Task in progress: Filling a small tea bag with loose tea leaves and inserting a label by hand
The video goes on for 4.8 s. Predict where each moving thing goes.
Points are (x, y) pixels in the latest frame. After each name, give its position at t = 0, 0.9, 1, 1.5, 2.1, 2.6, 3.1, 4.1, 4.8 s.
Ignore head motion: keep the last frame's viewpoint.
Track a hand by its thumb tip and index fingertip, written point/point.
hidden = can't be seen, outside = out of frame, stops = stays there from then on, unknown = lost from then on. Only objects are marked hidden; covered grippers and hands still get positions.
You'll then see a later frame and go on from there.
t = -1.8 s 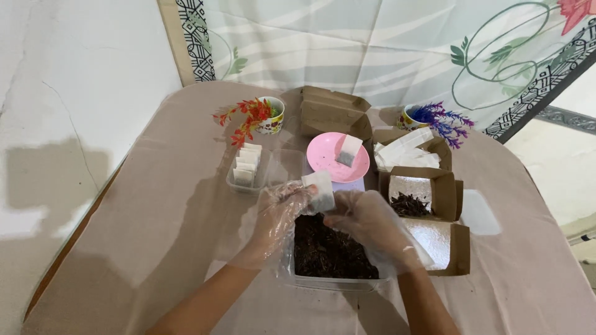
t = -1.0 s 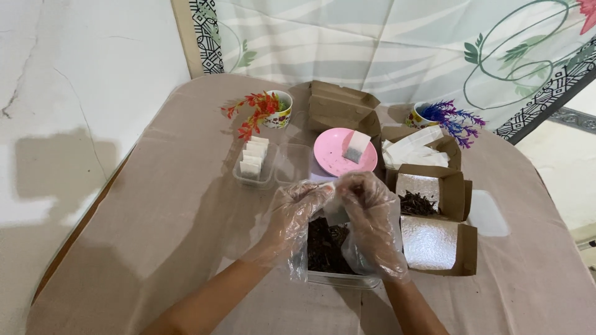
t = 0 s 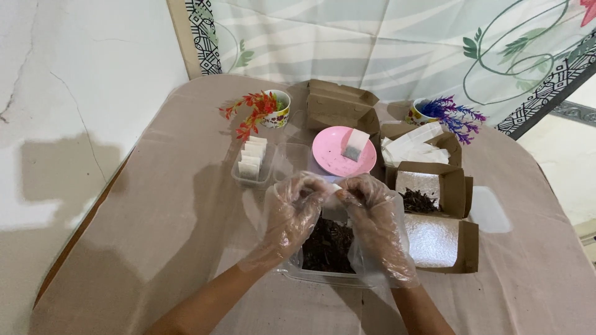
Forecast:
filled white tea bag: (333, 195) (335, 197) (334, 199) (329, 208) (332, 199) (334, 198) (309, 179) (271, 149) (265, 152)
left hand: (332, 190)/(330, 186) (339, 194)/(331, 184) (339, 196)/(331, 185) (329, 187)/(326, 180) (335, 199)/(336, 185) (335, 195)/(333, 188) (333, 204)/(334, 198) (336, 231)/(331, 232) (331, 213)/(312, 205)
right hand: (326, 189)/(324, 192) (330, 196)/(336, 190) (332, 195)/(335, 197) (337, 194)/(334, 193) (332, 197)/(332, 189) (345, 191)/(345, 185) (334, 211)/(336, 209) (274, 134)/(279, 143) (267, 139)/(267, 143)

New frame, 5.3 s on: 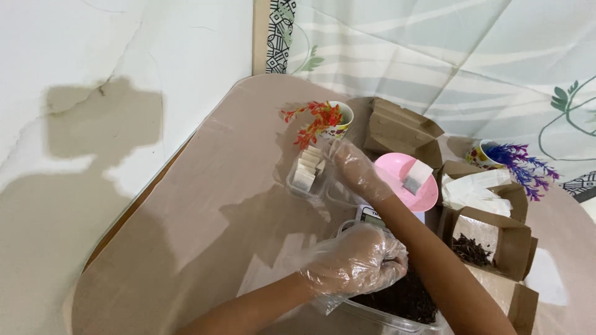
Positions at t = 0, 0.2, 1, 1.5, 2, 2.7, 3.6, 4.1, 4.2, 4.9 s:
long empty white tea bag: hidden hidden hidden hidden hidden hidden (531, 211) (469, 258) (467, 257) (421, 222)
left hand: (390, 254)/(369, 240) (392, 251)/(373, 235) (396, 251)/(375, 241) (385, 244)/(394, 246) (380, 236)/(388, 232) (392, 246)/(400, 238) (428, 235)/(422, 226) (479, 235)/(462, 221) (483, 228)/(466, 224) (418, 177)/(402, 193)
right hand: (339, 148)/(335, 159) (332, 153)/(326, 151) (334, 146)/(322, 141) (359, 148)/(349, 162) (423, 250)/(405, 245) (459, 188)/(459, 187) (553, 195)/(560, 211) (468, 240)/(469, 244) (452, 237)/(456, 245) (460, 229)/(465, 206)

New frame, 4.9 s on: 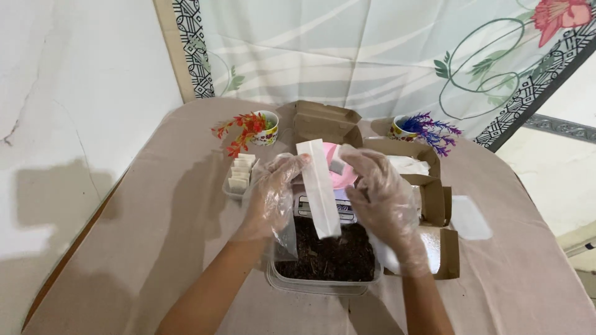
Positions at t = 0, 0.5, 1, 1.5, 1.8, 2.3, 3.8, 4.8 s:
long empty white tea bag: (319, 188) (323, 184) (337, 180) (338, 181) (339, 180) (337, 187) (327, 190) (343, 182)
left hand: (305, 150)/(299, 168) (302, 160)/(304, 161) (320, 170)/(326, 172) (313, 170)/(323, 170) (316, 189)/(345, 184) (314, 172)/(319, 177) (326, 175)/(323, 180) (341, 185)/(335, 179)
right hand: (345, 184)/(344, 164) (317, 188)/(329, 166) (334, 183)/(347, 177) (321, 184)/(338, 187) (342, 182)/(344, 181) (334, 185)/(351, 189) (325, 214)/(325, 212) (334, 180)/(336, 185)

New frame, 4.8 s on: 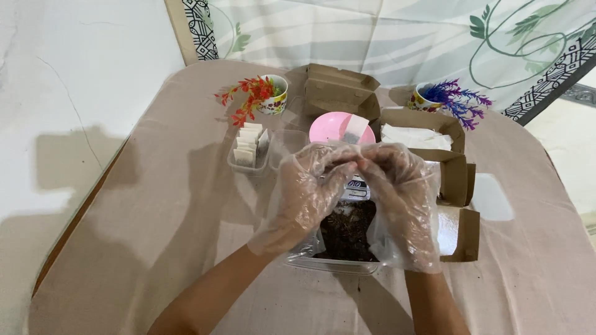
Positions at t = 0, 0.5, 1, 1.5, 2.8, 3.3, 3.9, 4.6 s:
right hand: (348, 156)/(350, 161) (352, 168)/(355, 172) (361, 166)/(362, 160) (356, 171)/(360, 160) (356, 164)/(363, 170) (356, 170)/(364, 165) (354, 169)/(360, 175) (355, 170)/(360, 172)

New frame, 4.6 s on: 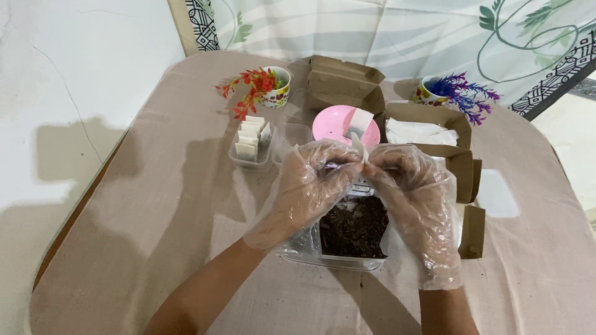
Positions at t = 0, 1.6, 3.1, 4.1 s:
long empty white tea bag: (361, 151) (351, 173) (358, 166) (369, 157)
left hand: (359, 165)/(358, 160) (323, 164)/(332, 152) (358, 167)/(351, 172) (355, 178)/(363, 168)
right hand: (361, 166)/(366, 169) (364, 165)/(366, 163) (364, 172)/(373, 158) (370, 178)/(387, 151)

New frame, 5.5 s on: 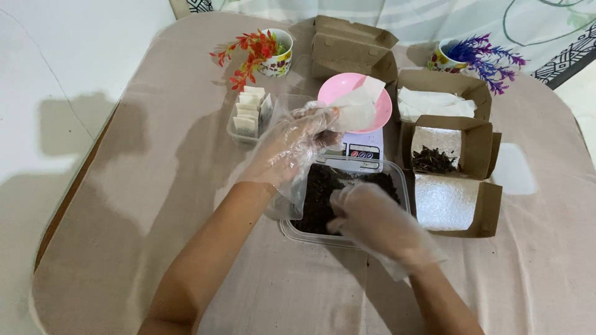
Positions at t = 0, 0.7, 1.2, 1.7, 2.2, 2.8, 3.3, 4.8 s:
left hand: (335, 114)/(340, 113) (337, 124)/(337, 119) (336, 119)/(340, 118) (339, 120)/(340, 120) (336, 120)/(340, 119) (335, 121)/(336, 123) (333, 141)/(341, 132) (336, 121)/(336, 120)
right hand: (335, 222)/(337, 220) (362, 193)/(357, 185) (445, 152)/(436, 148) (356, 196)/(353, 190) (377, 183)/(375, 174) (447, 160)/(437, 157) (378, 192)/(377, 189) (355, 184)/(350, 181)

